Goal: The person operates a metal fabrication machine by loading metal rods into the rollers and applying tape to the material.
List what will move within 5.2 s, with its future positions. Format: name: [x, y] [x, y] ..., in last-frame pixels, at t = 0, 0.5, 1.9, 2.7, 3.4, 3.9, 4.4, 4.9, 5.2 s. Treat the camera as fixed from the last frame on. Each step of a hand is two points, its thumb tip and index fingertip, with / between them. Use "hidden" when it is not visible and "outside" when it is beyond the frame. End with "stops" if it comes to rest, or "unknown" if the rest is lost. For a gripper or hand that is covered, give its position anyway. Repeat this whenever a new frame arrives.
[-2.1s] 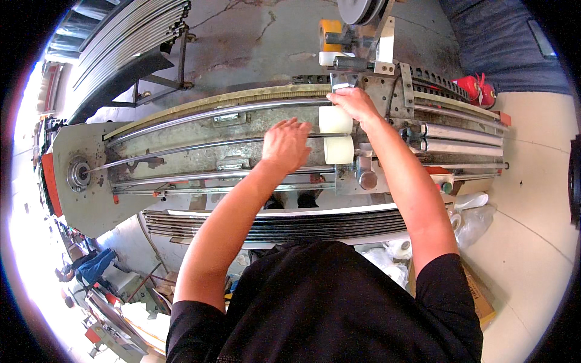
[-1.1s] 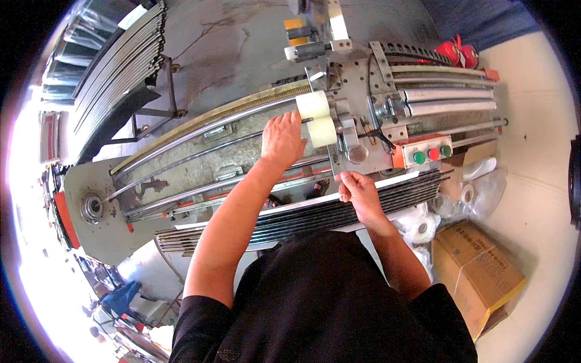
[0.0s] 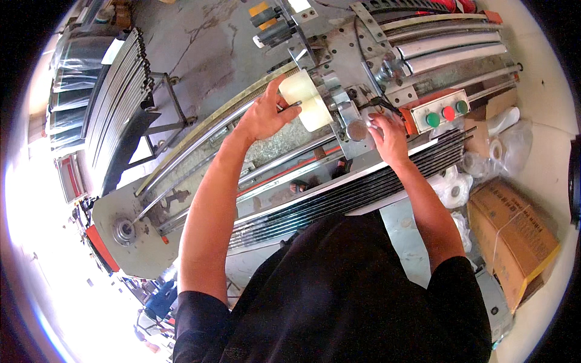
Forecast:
thin dark tape-wrapped metal rod: [222, 145] [220, 145] [212, 156] [206, 160] [214, 157] [217, 148] [217, 151] [219, 155] [221, 156]
small white tape roll: [372, 119] [370, 135] [288, 84] [309, 115] [312, 125] hidden hidden hidden hidden
left hand: [296, 109]/[282, 78] [294, 104]/[280, 85] [293, 105]/[292, 108] [292, 103]/[280, 103] [294, 106]/[294, 99] [294, 100]/[294, 102] [299, 109]/[291, 104] [297, 120]/[295, 92] [277, 121]/[265, 93]
right hand: [371, 129]/[372, 116] [370, 149]/[380, 133] [303, 66]/[294, 75] [318, 85]/[313, 97] [310, 114]/[306, 117] [315, 270]/[306, 271] [366, 129]/[366, 119] [292, 181]/[290, 166] [257, 135]/[256, 129]

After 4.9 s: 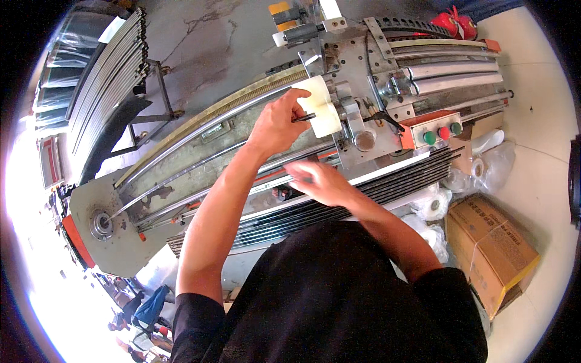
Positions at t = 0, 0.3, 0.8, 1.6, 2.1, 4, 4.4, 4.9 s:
thin dark tape-wrapped metal rod: [221, 152] [219, 155] [218, 146] [303, 224] [307, 226] hidden hidden hidden
long dark rod with bare metal ends: hidden hidden hidden hidden hidden [361, 168] [367, 114] [354, 106]
left hand: [306, 126]/[306, 97] [285, 124]/[275, 94] [136, 184]/[142, 181] [273, 229]/[280, 233] [278, 230]/[285, 237] [183, 219]/[183, 208] [190, 188]/[197, 191] [194, 159]/[200, 164]
right hand: [292, 186]/[289, 170] [260, 137]/[259, 130] [300, 98]/[297, 101] [442, 168]/[438, 170] [445, 168]/[441, 177] [345, 179]/[340, 172] [355, 120]/[354, 111] [348, 114]/[344, 101]

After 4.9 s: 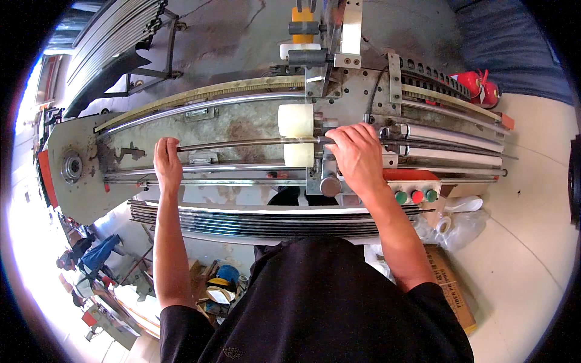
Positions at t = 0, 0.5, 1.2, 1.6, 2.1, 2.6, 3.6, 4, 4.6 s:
long dark rod with bare metal ends: [340, 140] [336, 139] [359, 162] [350, 162] [335, 144] [335, 152] [339, 154] [342, 147] [347, 138]
left hand: [170, 136]/[175, 142] [311, 92]/[302, 100] [282, 161]/[280, 161] [287, 143]/[277, 136] [298, 166]/[280, 133] [294, 162]/[294, 146] [286, 162]/[289, 108] [281, 151]/[270, 122] [262, 145]/[266, 125]
right hand: [330, 147]/[332, 133] [333, 146]/[334, 132] [333, 170]/[334, 158] [335, 169]/[334, 157] [335, 151]/[336, 138] [339, 159]/[339, 144] [338, 159]/[343, 144] [339, 152]/[346, 141] [348, 144]/[347, 131]

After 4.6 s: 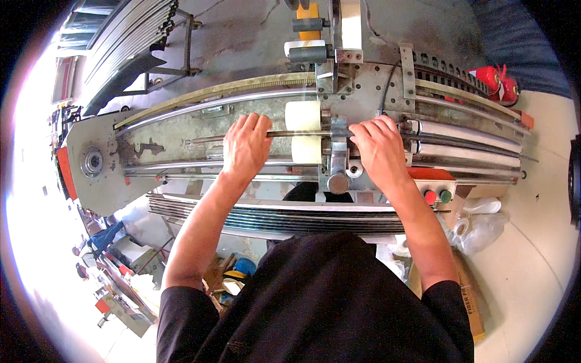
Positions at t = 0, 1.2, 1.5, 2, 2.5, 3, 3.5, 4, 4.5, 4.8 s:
long dark rod with bare metal ends: [354, 134] [370, 127] [365, 126] [358, 130] [351, 133] [341, 134] [271, 128] [245, 124] [238, 121] [245, 118]
left hand: [270, 141]/[272, 122] [303, 158]/[304, 125] [308, 155]/[310, 123] [307, 159]/[310, 125] [305, 163]/[310, 125] [301, 158]/[309, 125] [211, 158]/[212, 130] [163, 165]/[156, 137] [162, 165]/[148, 136] [155, 147]/[148, 125]
right hand: [355, 140]/[354, 127] [431, 197]/[456, 188] [438, 200]/[447, 186] [351, 226]/[351, 214] [358, 239]/[355, 227] [346, 229]/[342, 217] [273, 250]/[266, 238] [282, 212]/[303, 180] [484, 139]/[486, 133] [486, 139]/[491, 132]

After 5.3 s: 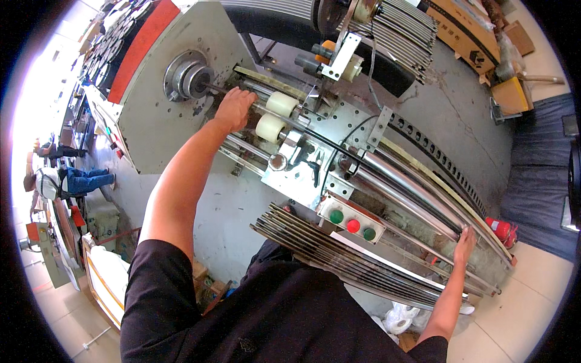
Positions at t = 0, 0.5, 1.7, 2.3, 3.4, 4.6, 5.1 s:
long dark rod with bare metal ends: [336, 147] [330, 144] [319, 135] [310, 133] [294, 124] [283, 120] [284, 122]
left hand: [243, 115]/[254, 98] [245, 114]/[256, 101] [255, 120]/[264, 109] [226, 105]/[233, 94] [241, 110]/[240, 102] [236, 107]/[236, 101] [228, 107]/[229, 98]
right hand: [466, 229]/[472, 227] [462, 231]/[470, 225] [425, 215]/[439, 204] [400, 201]/[416, 187] [381, 191]/[399, 178] [355, 173]/[376, 163] [354, 173]/[376, 164]

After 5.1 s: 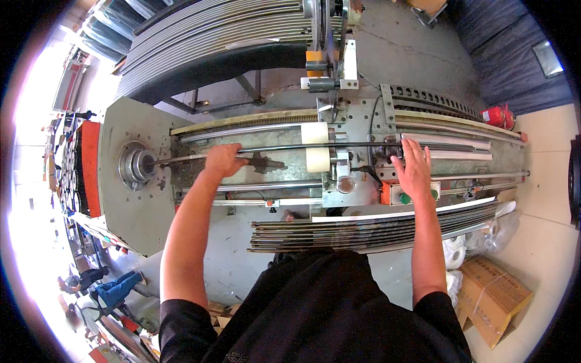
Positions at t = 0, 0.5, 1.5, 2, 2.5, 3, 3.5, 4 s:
long dark rod with bare metal ends: [304, 146] [304, 145] [295, 146] [283, 147] [281, 143] [292, 142] [309, 141] [306, 142]
left hand: [244, 162]/[238, 152] [297, 165]/[298, 142] [244, 164]/[238, 153] [301, 165]/[301, 140] [218, 162]/[215, 149] [225, 162]/[221, 149] [303, 162]/[300, 138] [249, 161]/[247, 146]
right hand: [394, 158]/[405, 140] [350, 162]/[362, 140] [336, 161]/[353, 139] [339, 159]/[355, 139] [346, 157]/[360, 139] [338, 159]/[353, 138] [337, 163]/[352, 138] [347, 160]/[364, 138]

